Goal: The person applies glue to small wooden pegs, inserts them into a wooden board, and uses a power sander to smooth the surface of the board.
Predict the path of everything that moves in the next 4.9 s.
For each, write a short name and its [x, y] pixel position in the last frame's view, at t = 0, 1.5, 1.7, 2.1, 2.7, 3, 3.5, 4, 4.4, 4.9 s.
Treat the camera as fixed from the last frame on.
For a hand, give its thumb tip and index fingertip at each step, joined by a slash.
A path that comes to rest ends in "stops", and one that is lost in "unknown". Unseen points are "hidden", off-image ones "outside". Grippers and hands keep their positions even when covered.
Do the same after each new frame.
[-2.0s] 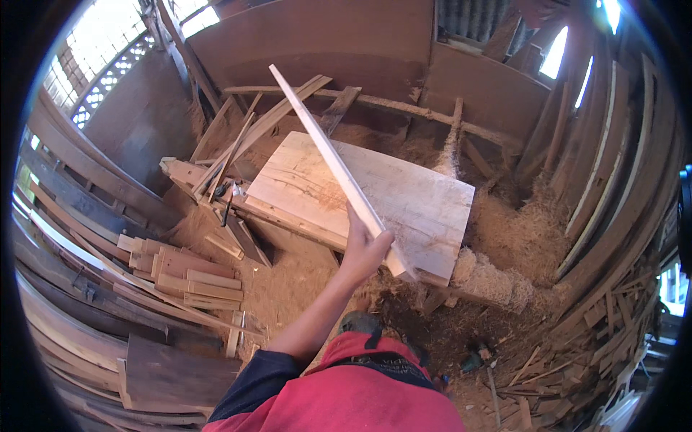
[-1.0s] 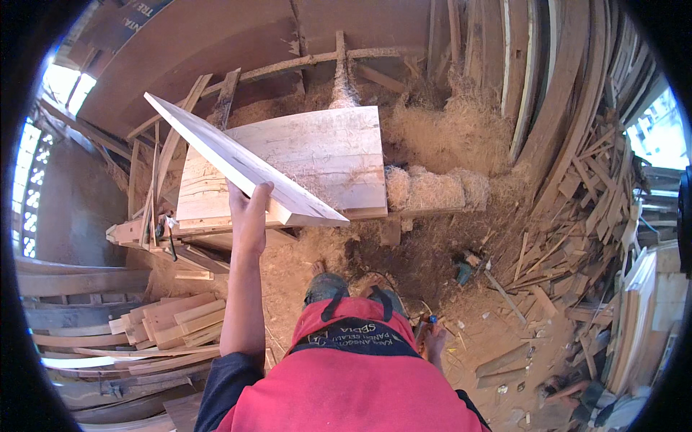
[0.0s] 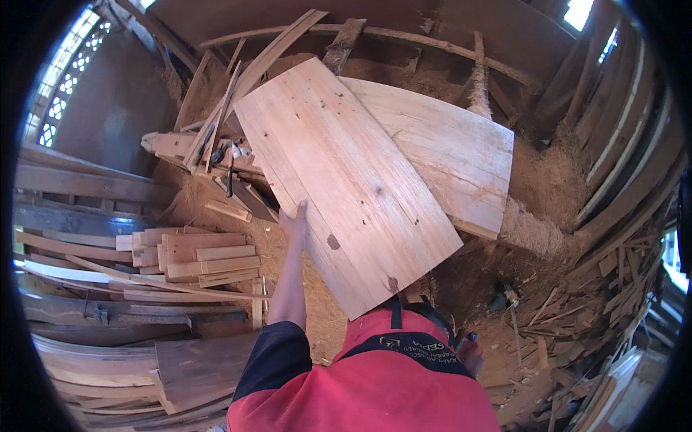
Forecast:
wide pale wooden board with dark knots: [344, 186] [419, 174] stops
orange electric hand planer: [465, 346] [445, 356] [436, 347] [430, 334] [448, 356] [450, 357] [448, 364] [450, 367] [474, 372] [458, 377]
left hand: [301, 203]/[288, 201] [413, 364]/[447, 370] [400, 342]/[447, 335] [385, 319]/[391, 312] [448, 353]/[472, 342] [471, 341]/[476, 337] [473, 361]/[475, 357] [485, 345]/[489, 336] [476, 350]/[485, 345] [391, 309]/[391, 306]
right hand: [465, 347]/[466, 348] [425, 368]/[425, 369] [394, 356]/[413, 355] [399, 354]/[403, 342] [419, 371]/[423, 361] [424, 377]/[428, 368] [424, 388]/[428, 377] [425, 388]/[428, 377] [470, 380]/[472, 372] [468, 375]/[454, 372]

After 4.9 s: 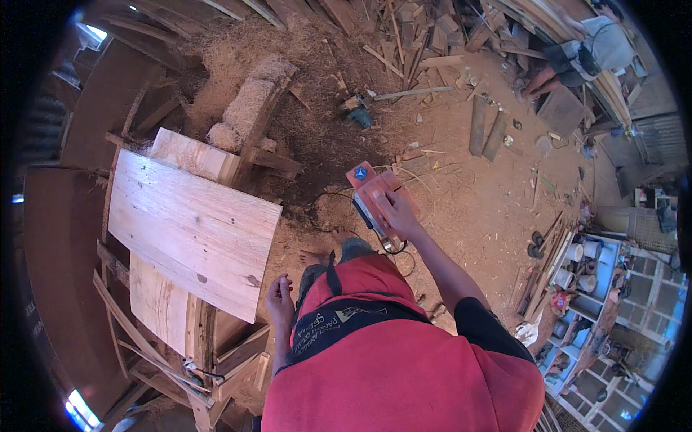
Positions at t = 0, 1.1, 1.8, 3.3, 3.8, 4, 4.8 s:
orange electric hand planer: [381, 203] [284, 211] [260, 211] [307, 223] [219, 196] [194, 189] [134, 162]
left hand: [282, 278]/[285, 274] [231, 225]/[215, 207] [194, 260]/[164, 252] [191, 258]/[162, 251] unknown
right hand: [377, 192]/[376, 206] [306, 231]/[304, 211] [276, 229]/[279, 218] [321, 243]/[325, 229] [229, 209]/[233, 200] [200, 197]/[202, 188] [124, 167]/[134, 160]

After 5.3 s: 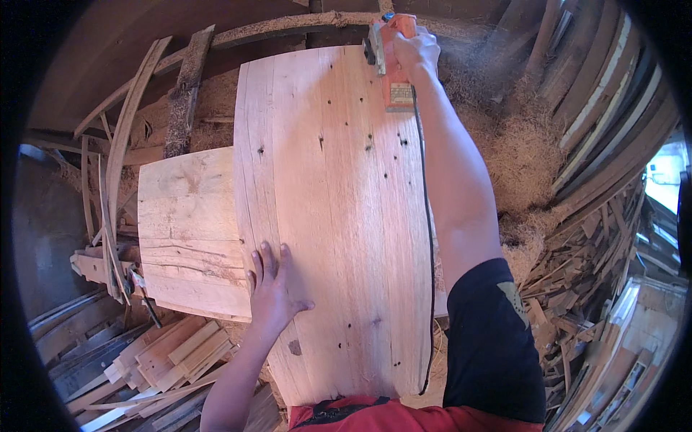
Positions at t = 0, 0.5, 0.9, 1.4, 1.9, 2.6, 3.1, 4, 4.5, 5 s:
orange electric hand planer: [395, 56] [426, 298] [416, 403] [426, 360] [426, 267] [407, 105] [382, 52] [402, 402] [407, 350] [405, 267]
left hand: [308, 306]/[282, 244] [301, 288]/[280, 229] [296, 279]/[274, 219] [296, 279]/[274, 219] [299, 288]/[277, 227] [308, 300]/[283, 237] [308, 308]/[282, 248] [302, 280]/[277, 219] [302, 282]/[278, 220] [303, 287]/[279, 225]
right hand: [393, 32]/[409, 35] [426, 315]/[441, 296] [410, 428]/[421, 414] [419, 383]/[428, 370] [420, 272]/[430, 268] [404, 83]/[416, 91] [370, 22]/[388, 25] [395, 428]/[402, 419] [398, 372]/[407, 361] [397, 276]/[405, 271]

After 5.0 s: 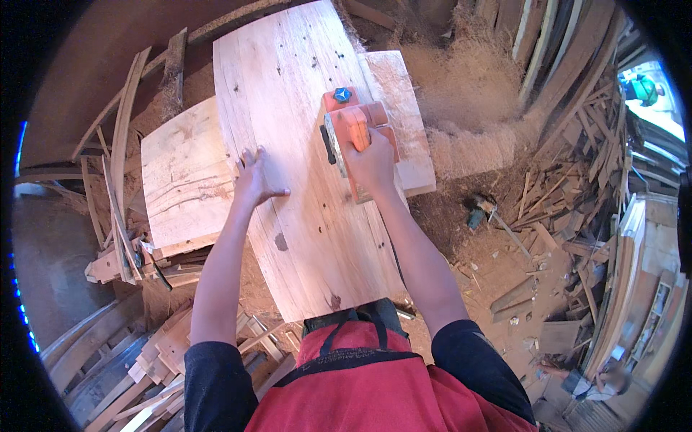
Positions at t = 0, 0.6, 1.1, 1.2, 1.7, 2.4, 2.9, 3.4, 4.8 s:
orange electric hand planer: [355, 134] [324, 50] [305, 14] [302, 10] [331, 71] [415, 302] [418, 309] [401, 315] [364, 227]
right hand: [348, 140]/[357, 141] [310, 40]/[327, 42] outside/[309, 9] outside/[306, 3] [310, 67]/[321, 45] [405, 325]/[416, 308] [405, 335]/[418, 313] [392, 342]/[403, 325] [362, 247]/[374, 240]

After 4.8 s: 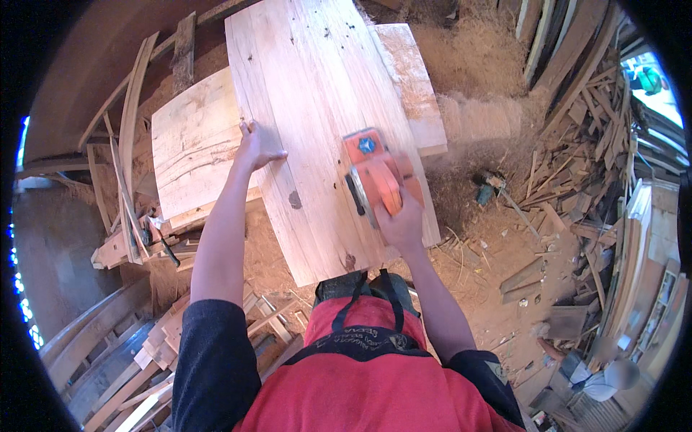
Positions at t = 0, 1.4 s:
orange electric hand planer: [378, 180] [369, 89]
right hand: [377, 200]/[389, 195] [367, 85]/[380, 80]

